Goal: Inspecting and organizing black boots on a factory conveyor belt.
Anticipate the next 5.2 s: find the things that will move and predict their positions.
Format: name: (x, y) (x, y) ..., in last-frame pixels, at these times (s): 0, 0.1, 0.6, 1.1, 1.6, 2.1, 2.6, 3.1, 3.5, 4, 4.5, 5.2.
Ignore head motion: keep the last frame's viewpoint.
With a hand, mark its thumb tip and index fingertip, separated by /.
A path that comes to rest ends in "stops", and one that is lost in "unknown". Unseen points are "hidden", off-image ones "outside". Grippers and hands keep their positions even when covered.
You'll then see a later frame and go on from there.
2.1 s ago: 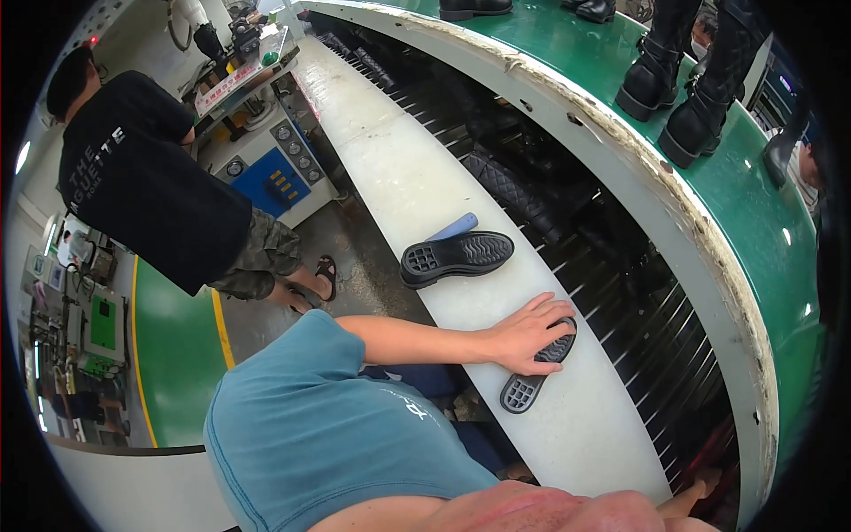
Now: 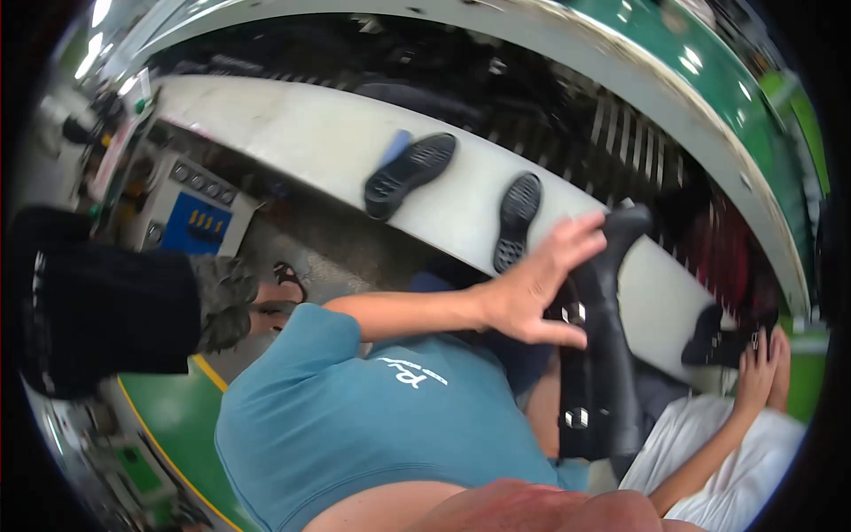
tall black buckled boot: (601, 332) (579, 326) (565, 342) (555, 338) (557, 342) (581, 349) (562, 333) (555, 337) (554, 336) (555, 350) (545, 358) (556, 363)
black rubber sole: (516, 221) (516, 221) (516, 221) (516, 221) (516, 221) (529, 226) (577, 201) (563, 204) (562, 207) (580, 212) (584, 222) (584, 265)
left hand: (573, 350)/(601, 238) (584, 299)/(579, 193) (614, 256)/(631, 211) (605, 245)/(609, 213) (594, 249)/(596, 218) (546, 183)/(539, 172) (588, 221)/(597, 190) (585, 235)/(594, 194) (584, 236)/(591, 199) (592, 247)/(601, 208) (586, 260)/(588, 219) (556, 286)/(571, 237)
right hand: (573, 257)/(534, 232) (608, 268)/(565, 248) (596, 276)/(557, 260) (592, 279)/(553, 272) (585, 290)/(543, 285) (615, 289)/(569, 275) (590, 278)/(555, 260) (582, 278)/(547, 260) (580, 278)/(545, 261) (586, 290)/(547, 268) (583, 310)/(564, 280) (563, 326)/(587, 295)

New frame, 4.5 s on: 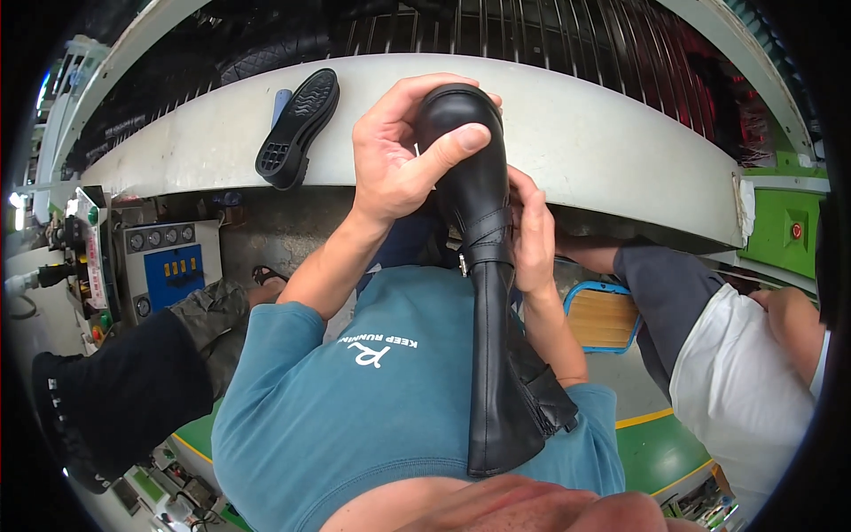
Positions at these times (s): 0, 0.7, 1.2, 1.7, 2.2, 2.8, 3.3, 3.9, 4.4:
tall black buckled boot: (492, 266) (511, 266) (571, 220) (540, 129) (544, 135) (544, 138) (552, 128) (584, 145) (553, 109)
black rubber sole: (459, 89) (486, 141) (495, 151) (513, 188) (499, 181) (502, 175) (543, 175) (578, 168) (612, 163)
left hand: (484, 134)/(468, 84) (469, 178)/(466, 113) (465, 154)/(452, 107) (479, 199)/(486, 162) (496, 199)/(505, 157) (511, 197)/(515, 165) (512, 191)/(511, 163) (567, 156)/(641, 110) (563, 149)/(558, 94)
right hand: (526, 191)/(494, 162) (514, 216)/(522, 172) (541, 185)/(557, 141) (567, 154)/(579, 127) (518, 190)/(524, 177) (528, 196)/(538, 175) (582, 140)/(589, 131) (568, 165)/(605, 127) (635, 134)/(598, 110)

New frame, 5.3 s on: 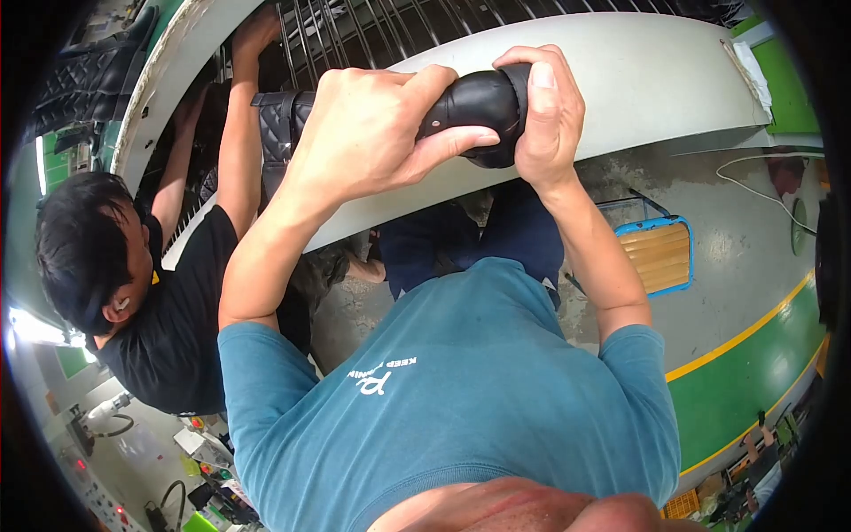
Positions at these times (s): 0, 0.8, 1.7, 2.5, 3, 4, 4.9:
tall black buckled boot: (386, 122) (390, 147) (382, 141) (424, 117) (430, 108) hidden hidden
black rubber sole: (519, 113) (455, 200) (412, 194) (438, 183) (450, 170) hidden hidden
left hand: (479, 146)/(448, 82) (390, 189)/(422, 165) (453, 205)/(348, 151) (447, 174)/(426, 151) (441, 178)/(405, 134) unknown
right hand: (541, 71)/(502, 63) (486, 192)/(470, 154) (436, 203)/(371, 140) (469, 163)/(455, 151) (600, 221)/(643, 223) (552, 291)/(560, 286) (539, 289)/(524, 290)

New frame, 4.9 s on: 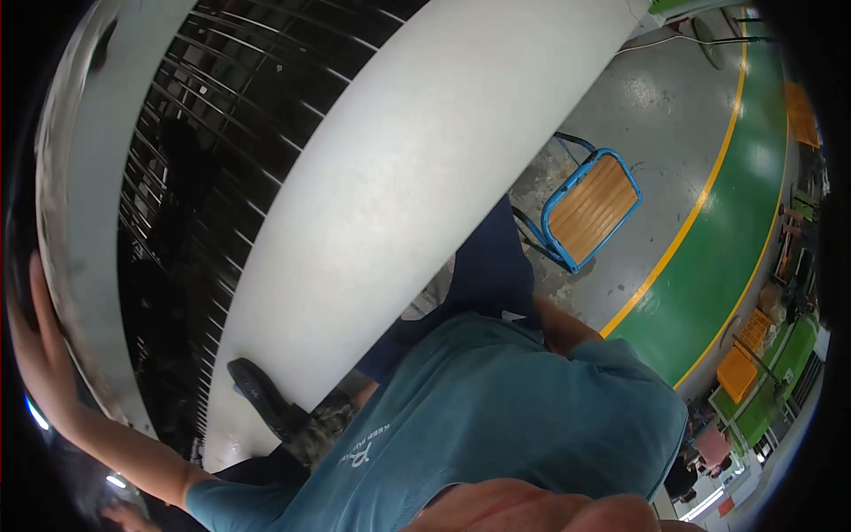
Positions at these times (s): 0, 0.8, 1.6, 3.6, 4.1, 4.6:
tall black buckled boot: hidden hidden outside hidden (38, 310) hidden
black rubber sole: hidden (52, 309) hidden (69, 327) (67, 300) hidden
black rubber sole: hidden hidden hidden outside (438, 182) (438, 182)
right hand: (508, 283)/(498, 288) (545, 236)/(540, 232) (333, 470)/outside unknown

